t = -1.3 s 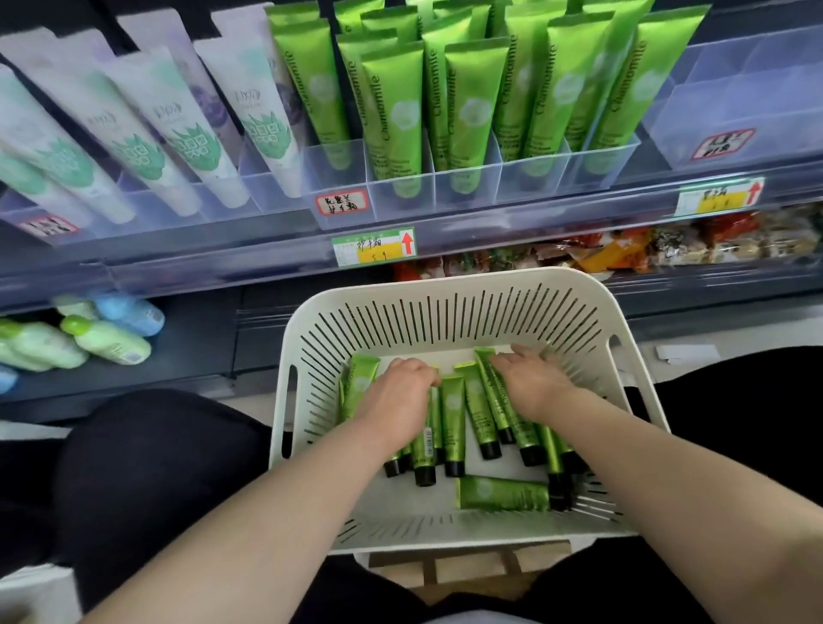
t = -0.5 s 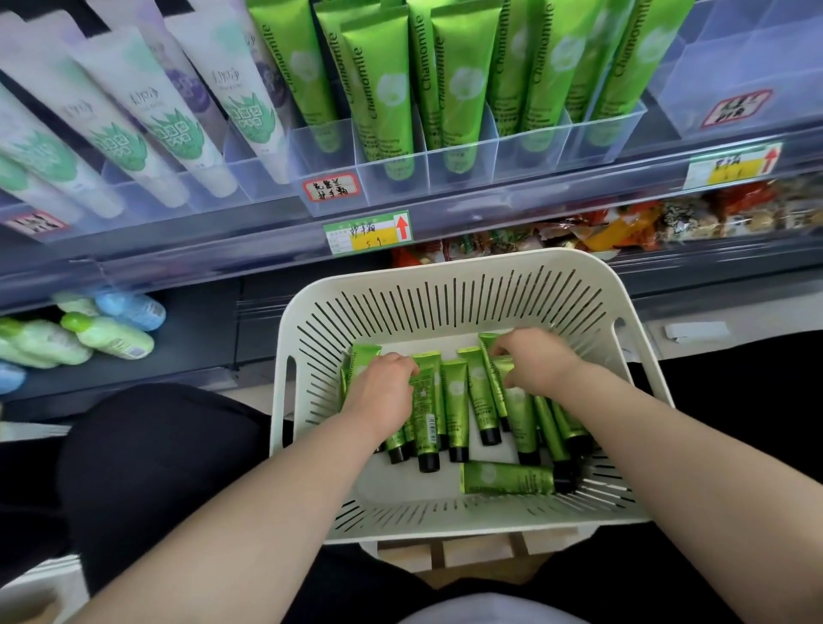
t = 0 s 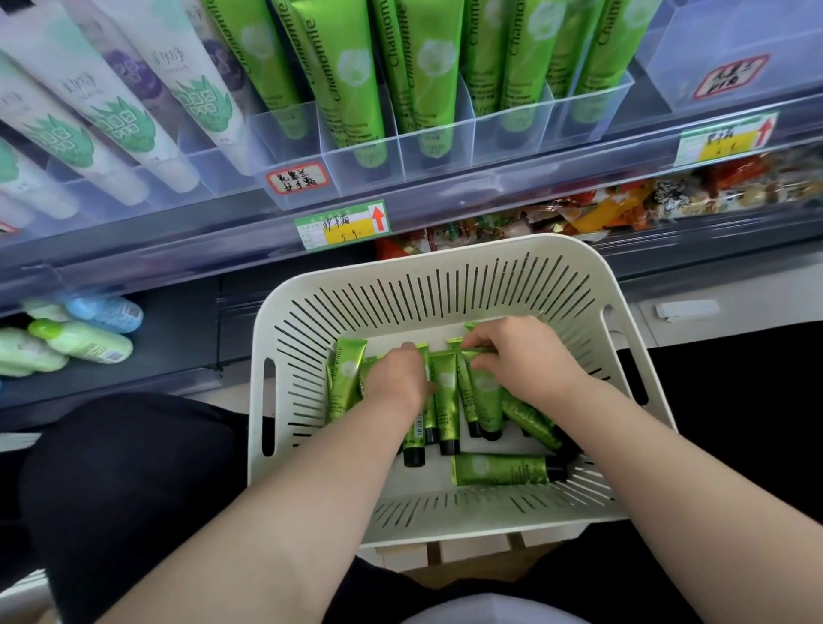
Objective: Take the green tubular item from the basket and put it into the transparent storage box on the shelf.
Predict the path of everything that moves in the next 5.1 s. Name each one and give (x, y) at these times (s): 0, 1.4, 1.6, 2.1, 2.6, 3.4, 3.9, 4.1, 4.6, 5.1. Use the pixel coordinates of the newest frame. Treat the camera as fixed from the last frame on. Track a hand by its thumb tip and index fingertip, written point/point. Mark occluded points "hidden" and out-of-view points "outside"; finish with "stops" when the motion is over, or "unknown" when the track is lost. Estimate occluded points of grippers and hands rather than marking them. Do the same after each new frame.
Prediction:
clear storage box filled with green tubes: (444, 139) (444, 139) (444, 139) (444, 139) (444, 139) (444, 139) (433, 143) (434, 145) (438, 141) (440, 116)
green tube with black cap: (415, 418) (246, 161) (189, 41) (259, 76) (244, 74) stops
green tube with black cap: (485, 392) (407, 210) (389, 147) (388, 137) (304, 60) (322, 99) (304, 79) stops
left hand: (428, 381)/(411, 366) (190, 69)/(201, 31) outside outside (125, 53)/(162, 18) (192, 143)/(219, 100) (371, 214)/(350, 123) (395, 218)/(357, 126) (417, 214)/(362, 120) (432, 196)/(369, 100)
right hand: (471, 358)/(460, 338) (371, 133)/(346, 120) (339, 37)/(310, 31) (337, 12)/(310, 3) outside (253, 23)/outside (471, 160)/(471, 102) (484, 173)/(508, 86) (482, 172)/(511, 83) (480, 147)/(513, 57)

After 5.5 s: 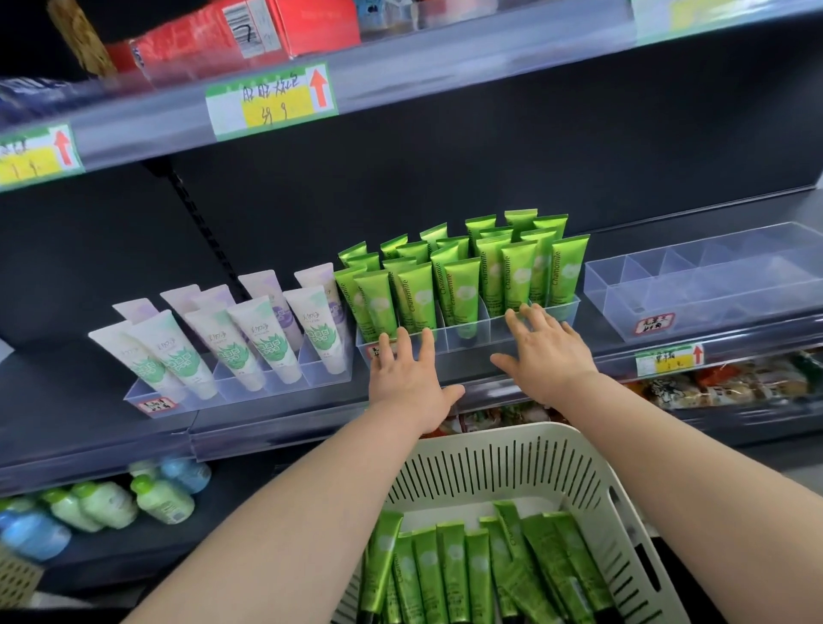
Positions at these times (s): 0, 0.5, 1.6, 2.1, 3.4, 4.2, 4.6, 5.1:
clear storage box filled with green tubes: (467, 332) (466, 311) (466, 288) stops
clear divided storage box: (710, 279) (710, 279) (710, 279) (716, 275) (489, 324) (469, 337) stops
green tube with black cap: (530, 594) (530, 594) (530, 594) (530, 594) (530, 594) (530, 594) (530, 594) outside
left hand: (461, 379)/(426, 322) (468, 348)/(429, 302) (464, 330)/(432, 287) (491, 348)/(464, 300) (450, 389)/(438, 346) (435, 506)/(451, 468) (418, 569)/(429, 531) (416, 588)/(431, 545)
right hand: (491, 349)/(509, 302) (488, 325)/(508, 284) (513, 312)/(532, 271) (572, 313)/(601, 300) (525, 369)/(517, 331) (524, 489)/(502, 448) (537, 575)/(508, 549) outside/(506, 552)

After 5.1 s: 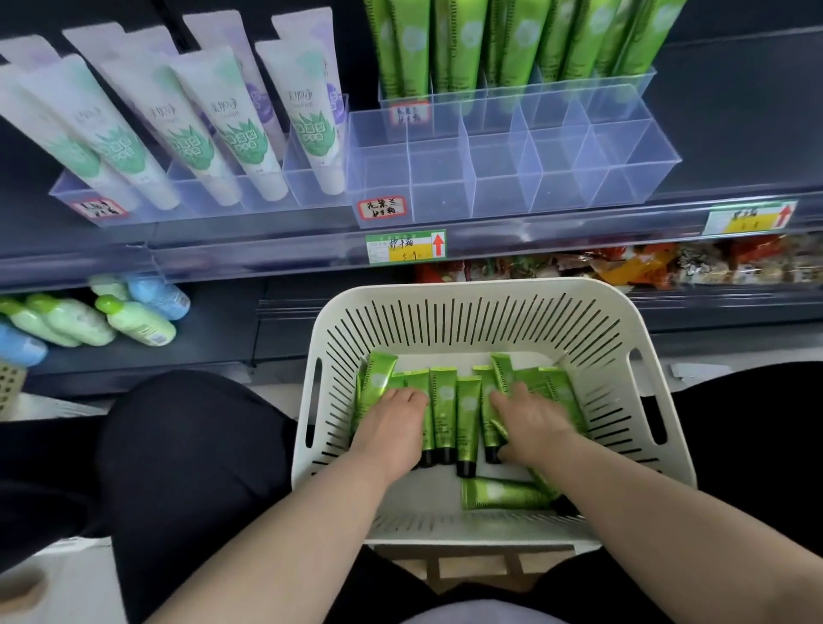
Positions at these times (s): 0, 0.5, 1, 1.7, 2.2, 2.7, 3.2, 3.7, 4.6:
green tube with black cap: (468, 425) (468, 425) (466, 424) (457, 457) (458, 386) (549, 180) (631, 15) (608, 66) (599, 75)
green tube with black cap: (530, 466) (533, 449) (551, 399) (555, 394) (557, 385) (751, 143) (774, 46) (756, 18) (634, 71)
left hand: (409, 420)/(427, 385) (416, 417)/(431, 388) (448, 394)/(465, 368) (468, 410)/(464, 395) (465, 346)/(473, 342) (525, 101)/(553, 93) outside outside (540, 97)/(576, 39)
right hand: (501, 453)/(499, 397) (524, 406)/(500, 385) (524, 380)/(506, 368) (529, 364)/(513, 357) (538, 346)/(518, 338) (764, 82)/(731, 70) outside outside (677, 9)/outside

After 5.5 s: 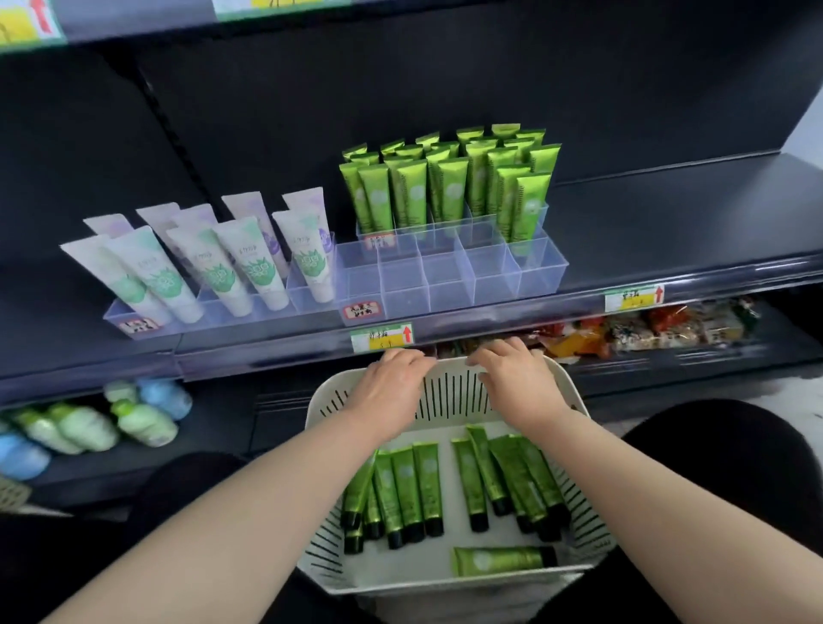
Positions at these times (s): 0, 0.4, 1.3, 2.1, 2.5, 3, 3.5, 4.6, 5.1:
green tube with black cap: (430, 486) (430, 486) (430, 486) (430, 486) (436, 509) (436, 524) (441, 414) (476, 211) (470, 214)
green tube with black cap: (469, 482) (469, 482) (474, 503) (486, 475) (480, 493) (477, 499) (491, 396) (532, 218) (507, 205)
left hand: (413, 382)/(436, 349) (393, 460)/(412, 432) (396, 478)/(416, 451) (413, 456)/(426, 437) (428, 482)/(428, 461) (431, 480)/(432, 471) (436, 373)/(446, 370) (478, 162)/(492, 160) (465, 191)/(467, 164)
right hand: (485, 372)/(466, 355) (484, 451)/(465, 440) (465, 471)/(442, 445) (481, 446)/(469, 439) (469, 454)/(462, 447) (465, 462)/(458, 457) (494, 359)/(482, 354) (546, 159)/(528, 159) (520, 139)/(501, 138)

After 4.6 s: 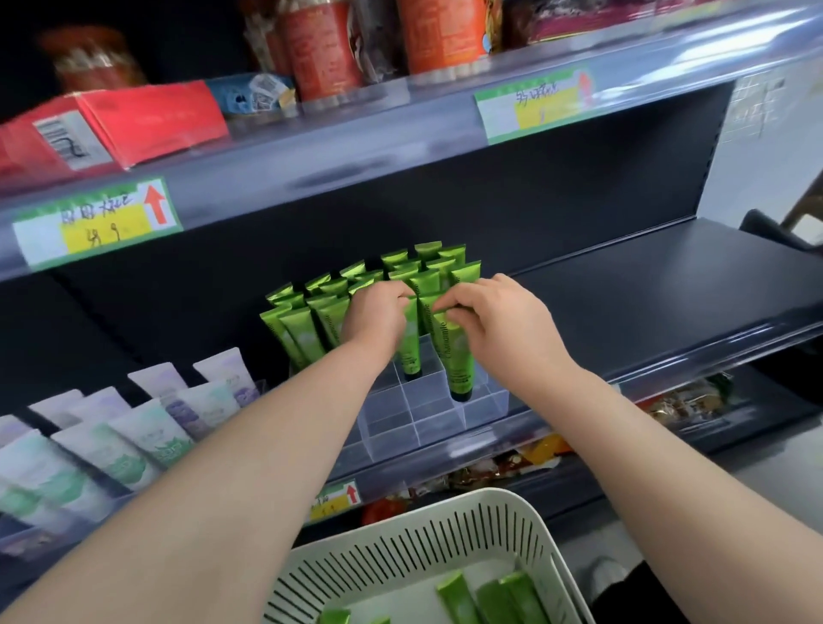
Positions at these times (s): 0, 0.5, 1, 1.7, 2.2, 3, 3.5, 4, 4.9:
green tube with black cap: (409, 337) (401, 343) (394, 355) stops
green tube with black cap: (455, 356) (428, 343) (415, 345) (408, 357) (406, 371) stops
green tube with black cap: (459, 600) (459, 600) (459, 600) (459, 600) (459, 600) (459, 600) outside outside outside
left hand: (396, 296)/(412, 291) (385, 331)/(384, 302) (357, 387)/(361, 366) (362, 413)/(371, 386) (379, 582)/(391, 546) outside outside outside outside
right hand: (451, 305)/(434, 306) (421, 288)/(404, 287) (411, 303)/(393, 304) (422, 344)/(407, 333) (449, 527)/(429, 513) (479, 623)/(451, 587) outside/(444, 582) (455, 606)/(451, 578) (459, 606)/(456, 596)

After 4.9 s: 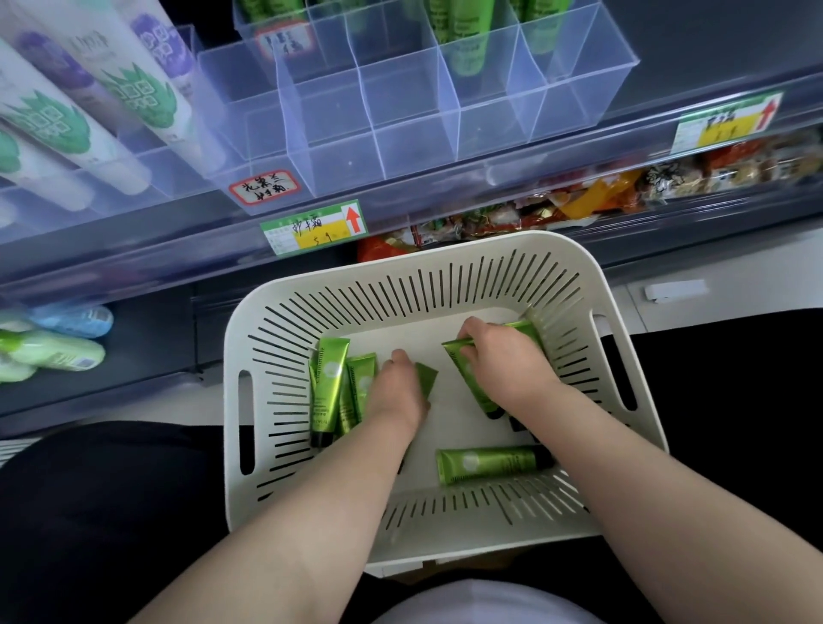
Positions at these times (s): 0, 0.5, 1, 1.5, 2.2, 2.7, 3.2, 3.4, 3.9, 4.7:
green tube with black cap: (419, 390) (404, 386) (368, 211) outside outside outside stops
green tube with black cap: (473, 376) (472, 352) (503, 218) outside outside outside outside outside outside outside
left hand: (416, 394)/(407, 370) (398, 355)/(407, 352) (303, 138)/(336, 113) outside outside (272, 11)/outside (296, 63)/(318, 30) (307, 83)/(335, 46) (369, 285)/(394, 257) (379, 389)/(398, 366)
right hand: (467, 344)/(465, 336) (480, 333)/(460, 326) (538, 162)/(509, 141) outside outside outside outside outside (470, 233)/(447, 210) (502, 372)/(493, 331)

